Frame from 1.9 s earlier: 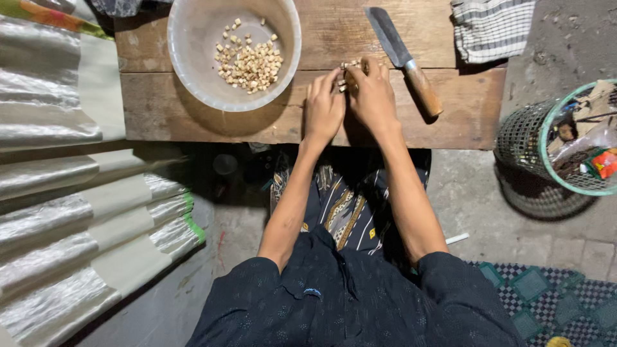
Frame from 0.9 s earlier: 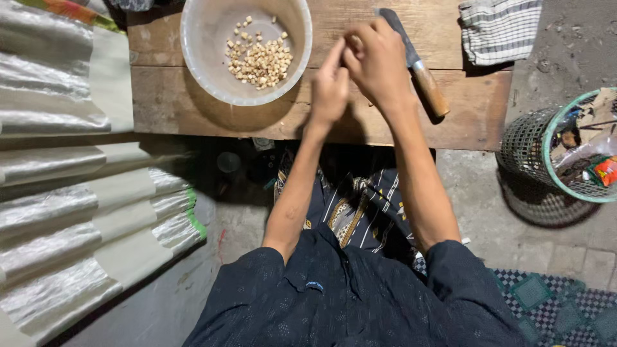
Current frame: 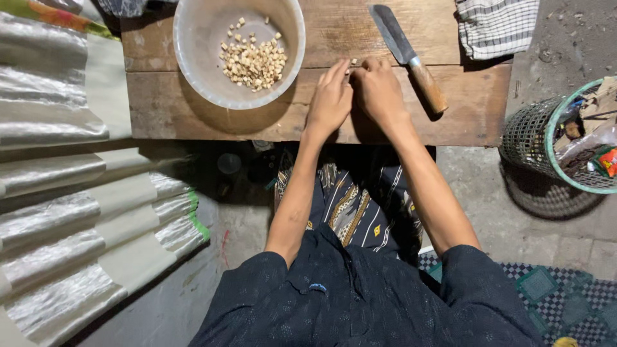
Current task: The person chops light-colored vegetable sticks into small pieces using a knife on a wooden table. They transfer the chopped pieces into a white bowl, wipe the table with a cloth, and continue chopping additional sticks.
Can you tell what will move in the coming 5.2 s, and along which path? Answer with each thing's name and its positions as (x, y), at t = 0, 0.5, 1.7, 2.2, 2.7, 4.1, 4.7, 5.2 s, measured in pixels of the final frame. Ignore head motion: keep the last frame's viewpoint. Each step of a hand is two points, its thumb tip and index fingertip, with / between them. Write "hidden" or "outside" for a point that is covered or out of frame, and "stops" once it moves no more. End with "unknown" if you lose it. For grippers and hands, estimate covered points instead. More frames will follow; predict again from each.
chopped vegetable pieces: (352, 69) (330, 51) (367, 77) (371, 81) (353, 72) (360, 75) stops
left hand: (346, 86)/(346, 59) (322, 63)/(317, 33) (359, 87)/(361, 65) (255, 55)/(254, 26) (340, 78)/(341, 54) (241, 69)/(245, 41) (340, 83)/(340, 65) (343, 75)/(349, 58)
right hand: (359, 82)/(354, 72) (325, 55)/(326, 38) (376, 83)/(376, 74) (268, 33)/(264, 24) (345, 87)/(362, 58) (248, 55)/(247, 49) (356, 80)/(356, 62) (360, 100)/(360, 61)

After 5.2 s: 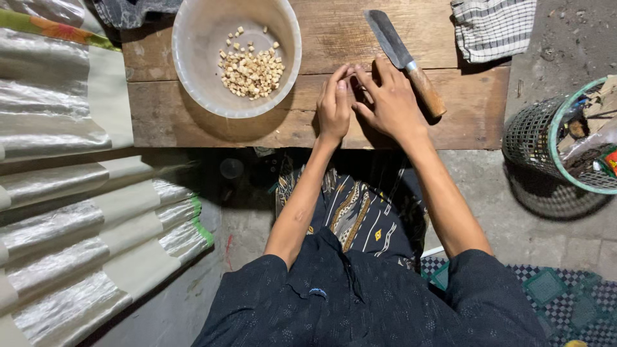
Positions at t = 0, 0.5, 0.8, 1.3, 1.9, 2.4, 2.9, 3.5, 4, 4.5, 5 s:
chopped vegetable pieces: (355, 83) (370, 93) (364, 86) hidden hidden hidden hidden hidden hidden hidden hidden
left hand: (341, 83)/(347, 66) (360, 87)/(361, 68) (350, 85)/(354, 67) (335, 84)/(340, 69) (322, 86)/(329, 69) (278, 108)/(277, 93) (321, 106)/(322, 91) (333, 99)/(335, 86) (337, 98)/(338, 82) (233, 61)/(229, 34) (342, 26)/(340, 3)
right hand: (359, 107)/(358, 68) (373, 118)/(393, 80) (365, 108)/(370, 79) (379, 117)/(365, 95) (346, 72)/(340, 60) (308, 82)/(296, 50) (384, 120)/(372, 105) (387, 104)/(383, 102) (355, 99)/(352, 92) (244, 56)/(236, 34) (344, 24)/outside

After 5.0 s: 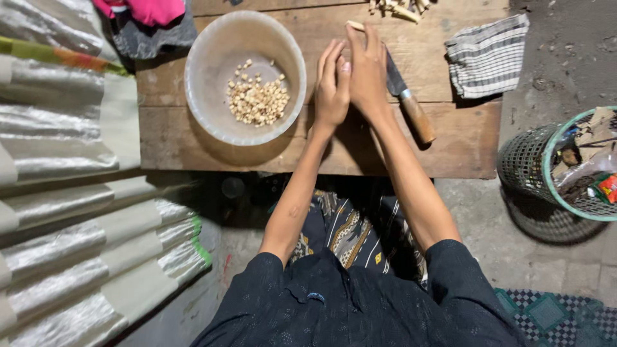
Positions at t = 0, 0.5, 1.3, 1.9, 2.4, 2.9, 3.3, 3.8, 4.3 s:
bunch of pale vegetable sticks: (397, 8) outside outside outside (360, 16) outside (311, 14) (285, 58) (289, 91)
left hand: (343, 64)/(340, 43) outside outside (339, 13)/outside (345, 1)/outside (337, 6)/outside (302, 23)/(309, 7) (286, 73)/(284, 53) (317, 101)/(312, 77)
right hand: (344, 61)/(350, 26) outside outside (342, 29)/(345, 2) outside (340, 13)/outside (311, 24)/(313, 6) (293, 69)/(289, 53) (362, 113)/(373, 83)

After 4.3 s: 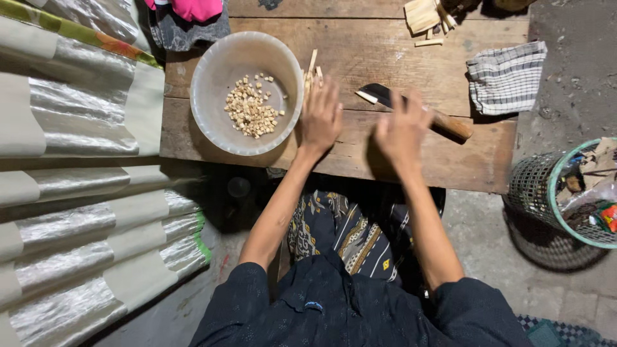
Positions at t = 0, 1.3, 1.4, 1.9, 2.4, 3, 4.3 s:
knife with wooden handle: (416, 112) (371, 64) (361, 54) (345, 35) (377, 46) stops
checkered cloth: (506, 79) (490, 91) (448, 109) (366, 116) (421, 102) (396, 94) (377, 94)
left hand: (340, 105)/(338, 82) (413, 109)/(400, 71) (402, 92)/(385, 57) (390, 66)/(366, 38) (399, 43)/(390, 32) (357, 88)/(361, 78) (346, 93)/(348, 85)
right hand: (384, 119)/(397, 91) (455, 88)/(480, 62) (418, 119)/(432, 91) (341, 130)/(342, 113) (397, 108)/(411, 78) (369, 104)/(379, 79) (357, 114)/(368, 84)

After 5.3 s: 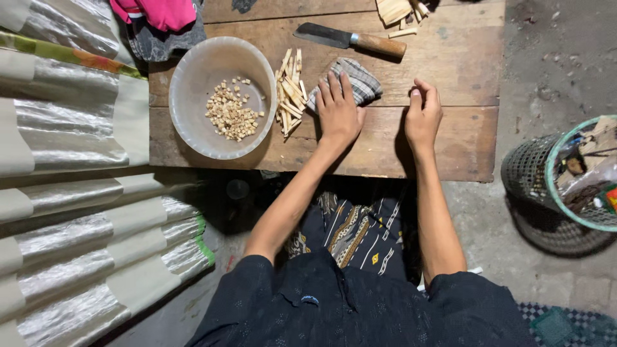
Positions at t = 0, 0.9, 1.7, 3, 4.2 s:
checkered cloth: (345, 85) (340, 74) (430, 89) (378, 97) (374, 120)
left hand: (362, 109)/(339, 72) (356, 95)/(357, 59) (419, 91)/(436, 100) (396, 122)/(402, 91) (357, 102)/(368, 96)
right hand: (417, 88)/(417, 79) (434, 91)/(430, 82) (429, 103)/(434, 76) (397, 107)/(383, 94) (367, 125)/(367, 108)

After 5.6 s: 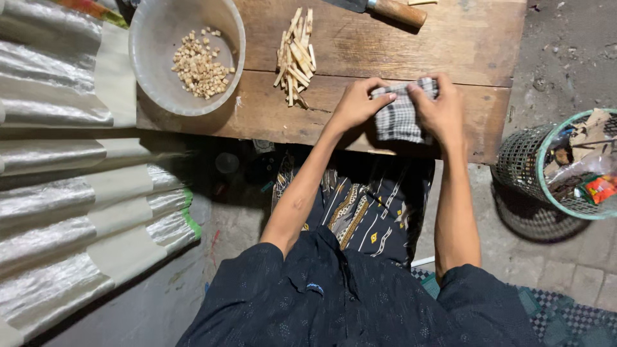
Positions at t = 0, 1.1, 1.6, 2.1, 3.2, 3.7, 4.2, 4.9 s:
knife with wooden handle: (371, 5) (366, 20) (390, 68) (410, 66) (386, 97) (391, 104) (394, 106) (390, 109)
checkered cloth: (405, 111) (473, 98) stops
single pale vegetable stick: hidden hidden (288, 40) (330, 41) (367, 63) stops
left hand: (392, 99)/(388, 93) (301, 63)/(288, 57) (292, 45)/(284, 43) (331, 49)/(336, 35) (362, 65)/(363, 60) (359, 68)/(361, 59) (358, 69)/(359, 62) (353, 74)/(358, 66)
right hand: (410, 88)/(420, 84) (377, 51)/(390, 37) (388, 98)/(399, 81) (396, 91)/(407, 79) (385, 128)/(394, 97) (388, 129)/(398, 99) (389, 125)/(402, 94) (387, 130)/(397, 100)

